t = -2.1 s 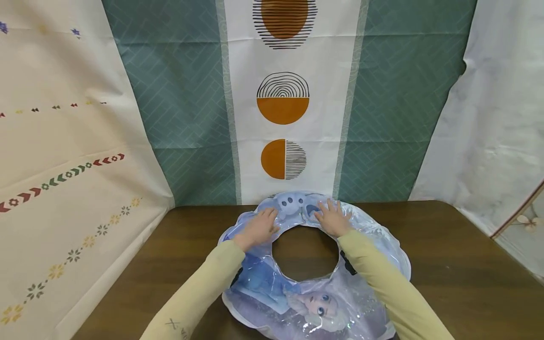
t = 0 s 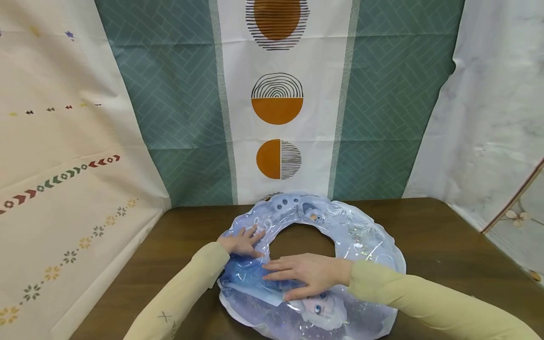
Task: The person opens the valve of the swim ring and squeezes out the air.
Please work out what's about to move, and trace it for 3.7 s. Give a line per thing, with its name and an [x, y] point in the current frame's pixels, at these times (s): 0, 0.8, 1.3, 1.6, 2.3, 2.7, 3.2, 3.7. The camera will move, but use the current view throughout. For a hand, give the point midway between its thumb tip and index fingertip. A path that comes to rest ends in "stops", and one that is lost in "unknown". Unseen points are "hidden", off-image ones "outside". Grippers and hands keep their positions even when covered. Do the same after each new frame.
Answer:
left hand: [261, 244] [261, 244] [253, 260] [249, 270] [246, 269] [252, 266] [267, 283] unknown
right hand: [273, 289] [274, 326] [319, 269] [331, 274] [369, 281] [362, 282] [353, 298] unknown

